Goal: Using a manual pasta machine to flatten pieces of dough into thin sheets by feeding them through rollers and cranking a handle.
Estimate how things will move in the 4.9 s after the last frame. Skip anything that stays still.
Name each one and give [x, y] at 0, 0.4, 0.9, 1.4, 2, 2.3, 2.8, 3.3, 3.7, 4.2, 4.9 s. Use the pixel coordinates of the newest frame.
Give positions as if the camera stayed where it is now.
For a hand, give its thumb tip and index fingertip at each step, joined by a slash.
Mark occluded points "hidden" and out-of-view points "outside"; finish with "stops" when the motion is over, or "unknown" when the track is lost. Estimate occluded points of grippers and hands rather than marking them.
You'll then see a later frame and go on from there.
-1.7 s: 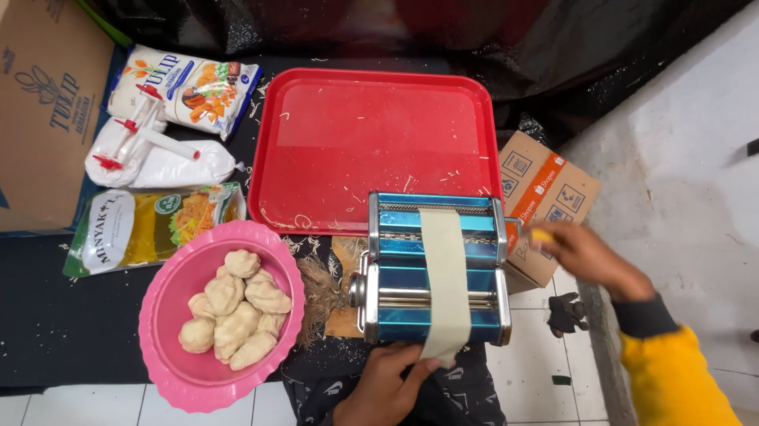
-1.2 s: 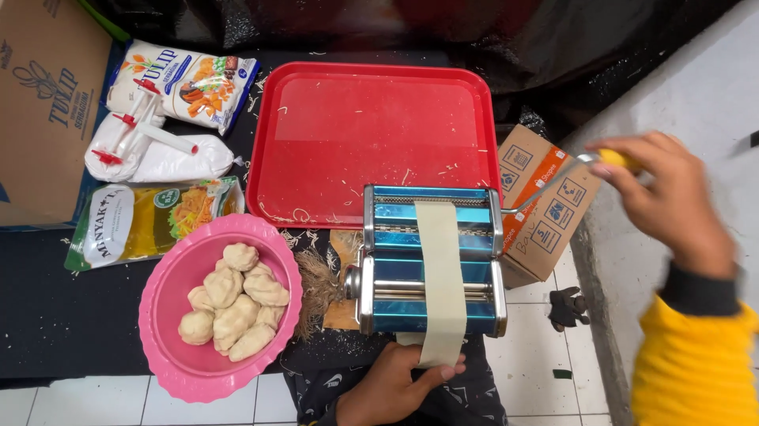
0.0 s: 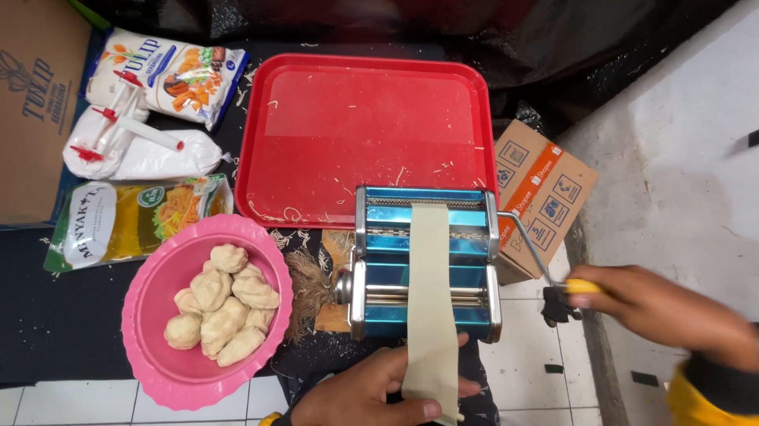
pale dough sheet: [431, 310] [431, 311] [436, 313] [440, 303] [443, 301] [440, 289] [440, 305] [438, 288] [438, 301] [438, 305] [474, 158]
metal crank with yellow grip: [554, 280] [533, 180] [589, 168] [582, 267] [556, 283] [573, 149] [581, 261] [525, 225] [594, 204] [526, 255] [587, 250]
left hand: [440, 404]/[464, 339] [432, 396]/[455, 362] outside/[469, 368] [465, 395]/[471, 340] [475, 417]/[473, 353] [450, 371]/[461, 355] [458, 413]/[463, 409] [437, 376]/[433, 356] [440, 378]/[430, 364] [440, 380]/[434, 347] [481, 142]/[485, 120]
right hand: [572, 299]/[574, 307] [531, 180]/[527, 180] [615, 174]/[619, 167] [614, 289]/[611, 287] [576, 302]/[580, 309] [598, 156]/[601, 136] [613, 286]/[607, 271] [524, 234]/[521, 239] [615, 215]/[622, 201] [532, 265]/[529, 271] [605, 257]/[593, 254]

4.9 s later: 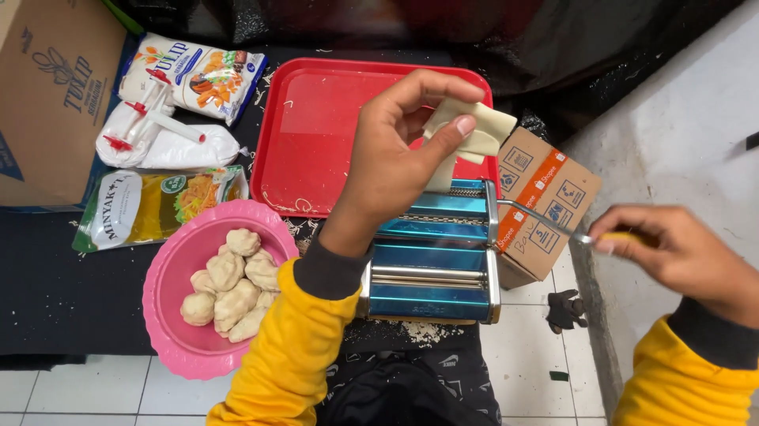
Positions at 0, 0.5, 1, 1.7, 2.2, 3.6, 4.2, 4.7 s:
pale dough sheet: [467, 133] [455, 160] [424, 218] [433, 230] [433, 218] [429, 240] [422, 236] [425, 245]
metal crank with yellow grip: [579, 235] [527, 160] [583, 219] [582, 222] [538, 194] [528, 197] stops
left hand: [474, 118]/[477, 97] [450, 151]/[446, 125] [416, 251]/[415, 218] [429, 259]/[421, 217] [425, 237]/[420, 197] [413, 185]/[411, 172] [421, 286]/[419, 266] [416, 287]/[426, 278]
right hand: [597, 247]/[587, 245] [521, 148]/[542, 158] [608, 243]/[604, 224] [618, 242]/[600, 220] [535, 201]/[530, 178] [445, 302]/[441, 303] [447, 301]/[444, 292] [427, 292]/[434, 280]

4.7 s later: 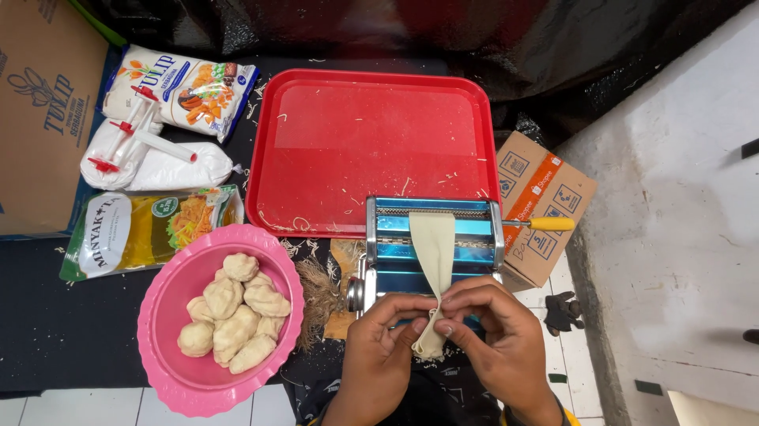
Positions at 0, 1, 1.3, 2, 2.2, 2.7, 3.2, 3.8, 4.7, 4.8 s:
pale dough sheet: [434, 272] [427, 288] [427, 274] [436, 282] [433, 282] [442, 274] [431, 281] [425, 280] [427, 278] [433, 283]
left hand: [426, 317]/[436, 306] [419, 312]/[405, 296] [392, 299]/[398, 292] [395, 297]/[397, 292] [387, 300]/[386, 293] [452, 329]/[428, 303] [415, 317]/[388, 299] [413, 328]/[388, 311] [410, 324]/[378, 298] [416, 332]/[386, 285]
right hand: [438, 323]/[445, 310] [453, 302]/[422, 280] [464, 302]/[432, 266] [450, 298]/[447, 261] [445, 292]/[444, 264] [446, 309]/[435, 255] [443, 286]/[447, 249] [431, 309]/[413, 257] [427, 299]/[430, 258] [433, 305]/[436, 262]

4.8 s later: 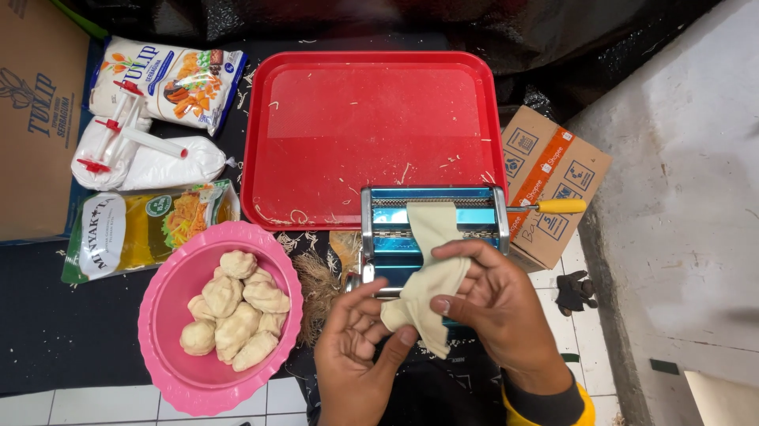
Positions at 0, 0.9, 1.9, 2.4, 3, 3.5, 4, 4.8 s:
pale dough sheet: [432, 278] [434, 282] [436, 250] [441, 235] [443, 246] [438, 268] [427, 263] [440, 217]
metal crank with yellow grip: [544, 206] [541, 225] [599, 260] [540, 243] [538, 198] [601, 161] [571, 275] [604, 228]
left hand: [415, 330]/[383, 281] [422, 326]/[406, 306] [434, 280]/[428, 273] [430, 244]/[425, 233] [435, 260]/[426, 254] [436, 284]/[427, 281] [424, 267]/[417, 264] [428, 200]/[427, 189]
right hand: [431, 303]/[434, 256] [551, 244]/[553, 221] [643, 285]/[621, 261] [561, 253]/[540, 239] [547, 205]/[537, 192] [629, 170]/[622, 150] [600, 292]/[578, 274] [639, 251]/[621, 221]

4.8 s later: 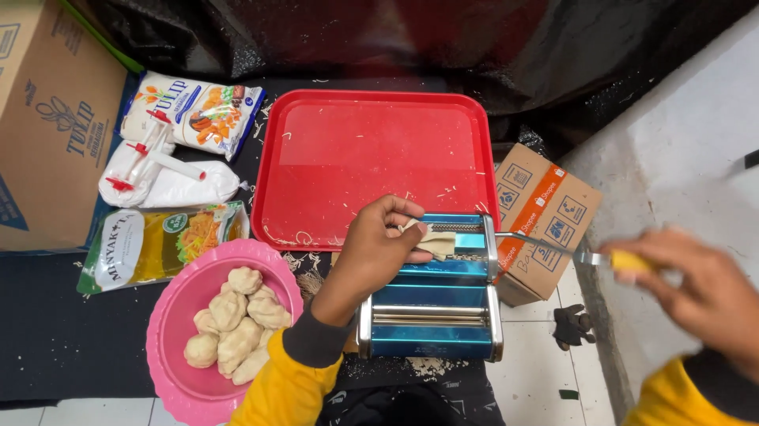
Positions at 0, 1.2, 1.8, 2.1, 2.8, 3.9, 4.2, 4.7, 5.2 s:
pale dough sheet: [434, 241] [424, 417] [435, 421] [416, 418] [456, 350] [448, 322] [461, 293] [464, 299] [467, 306]
metal crank with yellow grip: [586, 257] [531, 286] [531, 199] [582, 280] hidden hidden [516, 320] [520, 322] [525, 325]
left hand: [423, 226]/[423, 216] [409, 405]/[408, 395] outside/[420, 412] [399, 409]/[403, 405] [455, 325]/[472, 314] [447, 314]/[467, 304] [469, 291]/[469, 276] [440, 328]/[446, 295] [479, 307]/[482, 284]
right hand: [618, 278]/[601, 250] [524, 300]/[540, 308] [540, 208]/[525, 194] [621, 308]/[600, 280] [478, 392]/[462, 287] [622, 295]/[602, 270] [515, 334]/[504, 310] [472, 321]/[472, 317] [522, 342]/[517, 329]

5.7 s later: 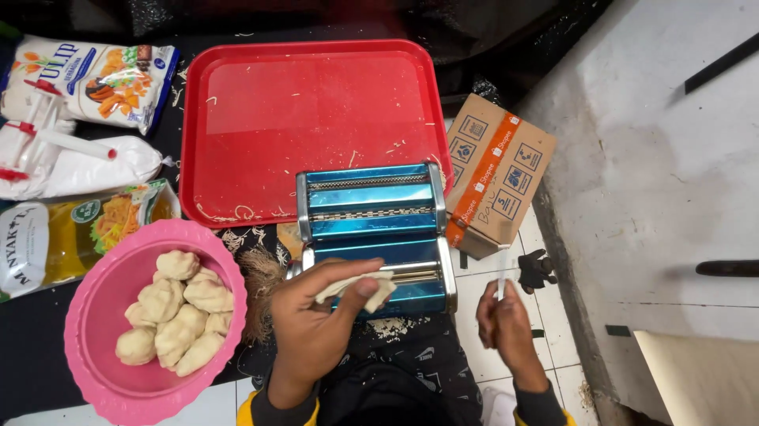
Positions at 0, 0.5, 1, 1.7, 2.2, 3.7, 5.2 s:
pale dough sheet: [365, 286] [269, 284] [268, 280] [267, 267] [274, 284] [395, 264] [389, 260]
metal crank with yellow grip: [500, 284] [493, 310] [488, 301] [470, 278] [430, 278] stops
left hand: [373, 283]/[377, 263] [277, 286]/[263, 253] [275, 286]/[266, 253] [300, 284]/[270, 239] [272, 297]/[261, 273] [286, 269]/[301, 246] [389, 273]/[385, 231]
right hand: [508, 294]/[486, 304] [486, 342]/[485, 355] [489, 326]/[500, 334] [477, 289]/[484, 300] [504, 288]/[501, 280] [396, 268]/[399, 255] [391, 280]/[392, 218]

